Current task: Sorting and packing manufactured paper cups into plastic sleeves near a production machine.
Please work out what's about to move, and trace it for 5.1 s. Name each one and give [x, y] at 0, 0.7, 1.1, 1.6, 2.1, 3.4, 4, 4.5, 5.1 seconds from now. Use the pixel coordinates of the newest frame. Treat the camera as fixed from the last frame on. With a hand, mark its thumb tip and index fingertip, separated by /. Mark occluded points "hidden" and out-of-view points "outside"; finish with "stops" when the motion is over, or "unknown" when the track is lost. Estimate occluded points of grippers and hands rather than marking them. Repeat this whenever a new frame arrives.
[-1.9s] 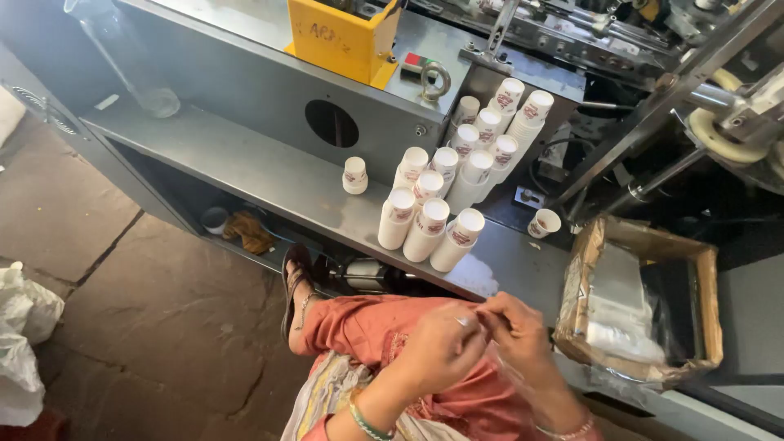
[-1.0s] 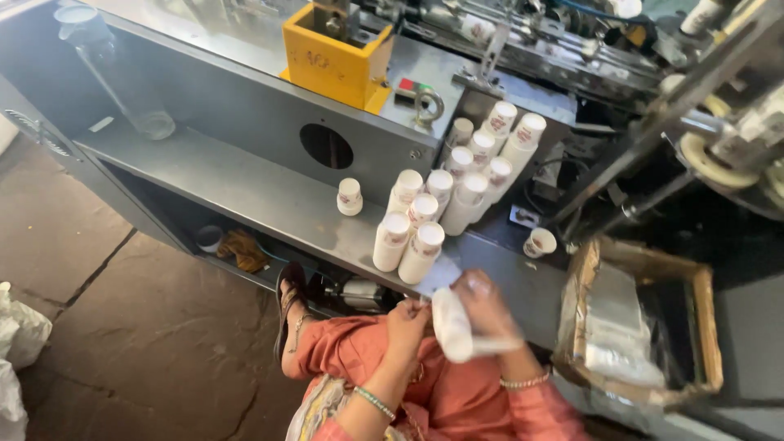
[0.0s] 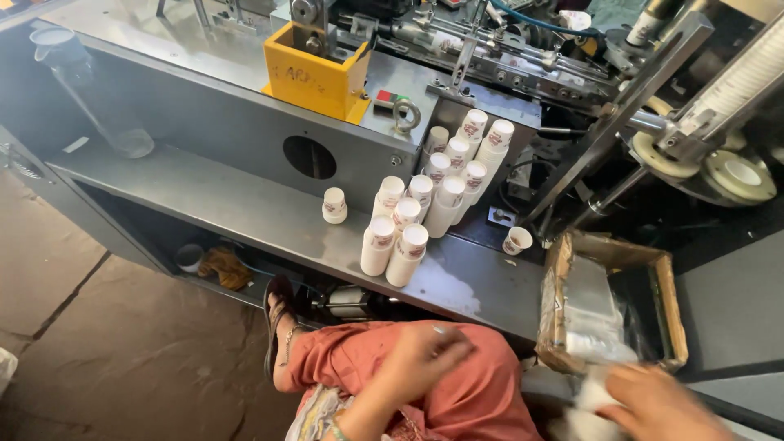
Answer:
stack of white paper cups: [443, 207] [444, 208] [438, 234] [434, 238] [442, 240] [423, 261] [427, 267] stops
few nested white paper cups: hidden hidden [455, 205] [367, 108] [375, 113] stops
stack of white paper cups: [470, 186] [470, 186] [470, 186] [470, 186] [470, 186] [470, 186] [470, 186] [455, 198] [452, 283]
left hand: [468, 352]/[466, 346] [408, 335]/[404, 346] [412, 331]/[407, 341] [394, 330]/[390, 339] [405, 337]/[400, 344] [407, 341]/[402, 349] [415, 353]/[412, 352] [415, 348]/[411, 356] [441, 359]/[435, 360]
right hand: [601, 413]/[615, 400] [445, 199]/[453, 184] [456, 211]/[459, 192] [362, 115]/[376, 100] [446, 240]/[452, 219] [476, 195]/[480, 174] [447, 265]/[448, 260] [456, 190]/[475, 176] [465, 289]/[462, 255]

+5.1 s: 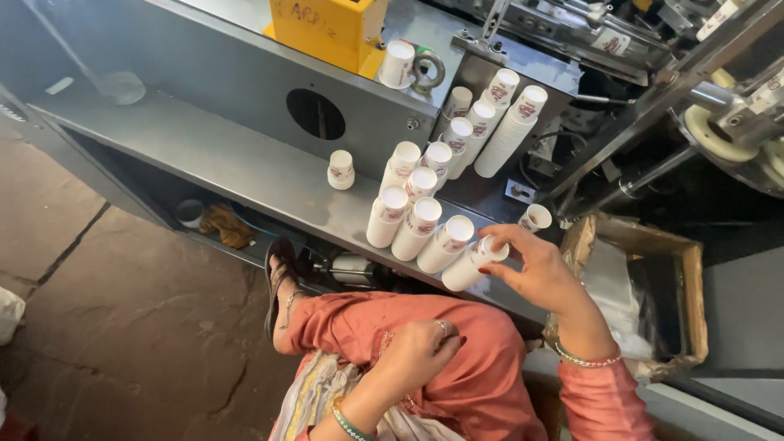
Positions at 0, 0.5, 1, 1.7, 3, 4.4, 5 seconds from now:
stack of white paper cups: [474, 263] [479, 266] [479, 266] [479, 266] [479, 266] [476, 389] hidden
clear plastic sleeve: hidden hidden [595, 271] [542, 365] [493, 336] [478, 388] hidden
left hand: [458, 341]/[451, 341] [452, 354]/[446, 353] [462, 363]/[456, 361] [479, 316]/[475, 304] [500, 381]/[504, 373] [512, 373]/[509, 350] [459, 271]/[453, 269]
right hand: [487, 270]/[486, 233] [613, 260]/[614, 250] [594, 271]/[598, 274] [567, 335]/[559, 315] [476, 308]/[477, 311] [510, 382]/[525, 371] outside/[768, 251]

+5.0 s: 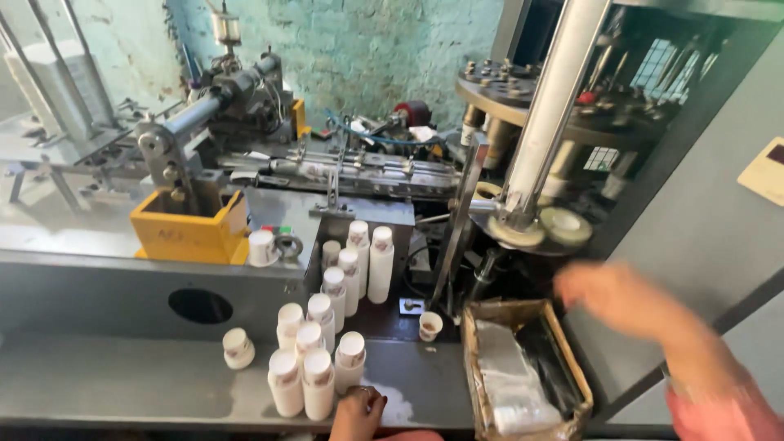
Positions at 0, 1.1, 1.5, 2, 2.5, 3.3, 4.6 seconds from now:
long stack of white paper cups: [551, 104] [397, 317] [325, 416] [376, 372] [376, 349] [382, 329] [349, 367]
left hand: [383, 399]/[377, 398] [318, 393]/[326, 398] [168, 436]/[222, 387] [377, 430]/[356, 405] [349, 415]/[338, 412] [351, 383]/[354, 403] [347, 388]/[348, 406]

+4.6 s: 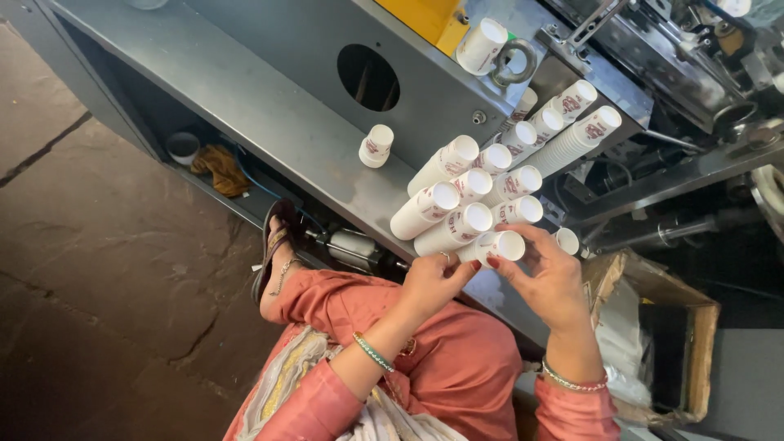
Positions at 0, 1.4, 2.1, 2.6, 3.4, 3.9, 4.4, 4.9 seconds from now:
tall stack of white paper cups: [576, 141] [525, 277] [527, 278] [512, 275] stops
short stack of white paper cups: hidden hidden hidden [502, 339] [405, 125] [391, 127] [384, 135] [384, 135]
single printed paper cup: [564, 241] [564, 241] [564, 241] [564, 241] [558, 238] [588, 256] [407, 357] [402, 378]
left hand: [476, 265]/[458, 276] [472, 299]/[465, 306] [498, 292]/[483, 305] [495, 343]/[482, 320] [398, 139]/[384, 109] [380, 154]/[360, 140] [409, 313]/[425, 325] [407, 328]/[420, 338]
right hand: [495, 262]/[505, 228] [529, 298]/[536, 256] [527, 301]/[534, 260] [483, 362]/[488, 321] [559, 262]/[564, 243] [586, 270]/[591, 266] [406, 368]/[420, 355] [385, 373]/[412, 364]

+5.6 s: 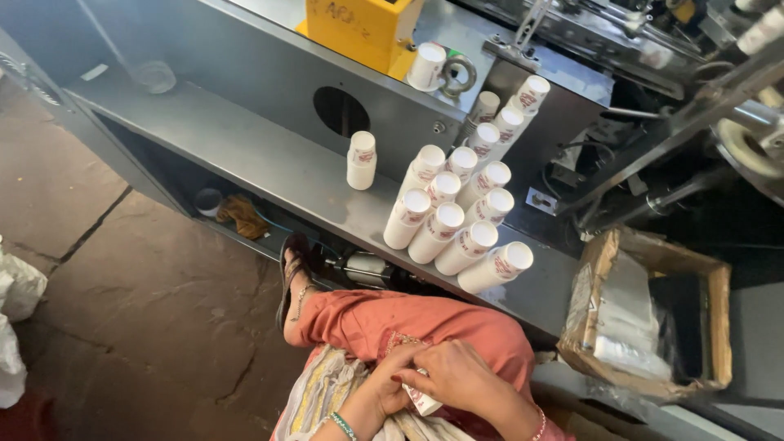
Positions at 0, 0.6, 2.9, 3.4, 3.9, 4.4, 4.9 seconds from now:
single printed paper cup: [421, 392] [444, 359] [543, 224] stops
clear plastic sleeve: hidden hidden hidden [610, 261] [618, 284] [473, 349] [469, 353]
left hand: [424, 346]/[435, 350] [409, 319]/[434, 329] unknown
right hand: [399, 378]/[428, 376] [458, 388]/[462, 366] [547, 286]/[548, 281] [596, 275]/[599, 266] [601, 305]/[598, 303] [505, 344]/[501, 339] [496, 350]/[492, 344]

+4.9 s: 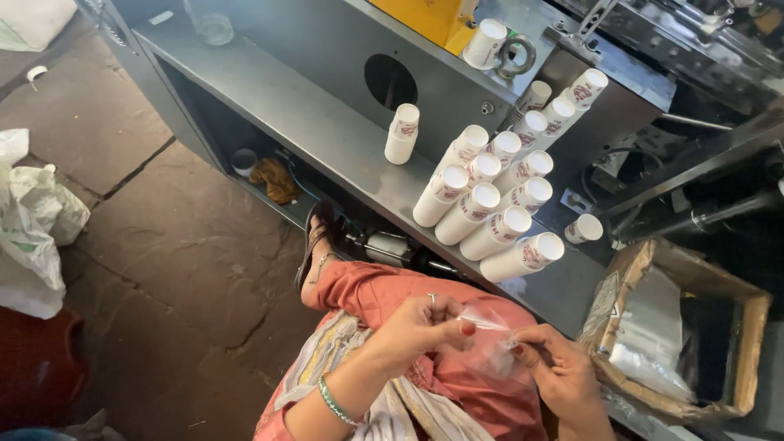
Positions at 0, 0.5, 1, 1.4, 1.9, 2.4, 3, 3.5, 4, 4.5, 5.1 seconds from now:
tall stack of white paper cups: [522, 257] [522, 257] [522, 257] [522, 257] [522, 257] [522, 257] [522, 257] [522, 257] [505, 338] [510, 390] outside
single printed paper cup: [584, 229] [584, 229] [584, 229] [584, 229] [587, 229] [593, 231] [610, 224] stops
clear plastic sleeve: [492, 345] [488, 364] [502, 378] [527, 381] [503, 388] [504, 387] [509, 377] [522, 303] [501, 346] [511, 379] outside
left hand: [463, 316]/[463, 322] [477, 327]/[491, 313] [509, 355]/[495, 356] [525, 357]/[509, 355] [512, 361]/[505, 362] [514, 361]/[506, 359] [504, 325]/[502, 334] [512, 260]/[515, 258] [487, 288]/[489, 284] [532, 360]/[540, 340] [492, 307]/[493, 317]
right hand: [520, 348]/[516, 341] [504, 345]/[504, 340] [507, 340]/[510, 341] [575, 287]/[570, 282] [596, 229]/[592, 224] [603, 230]/[598, 226] [570, 323]/[548, 311] [559, 238]/[555, 235] [520, 292]/[522, 289] [575, 321]/[584, 316] [674, 417]/[679, 419]

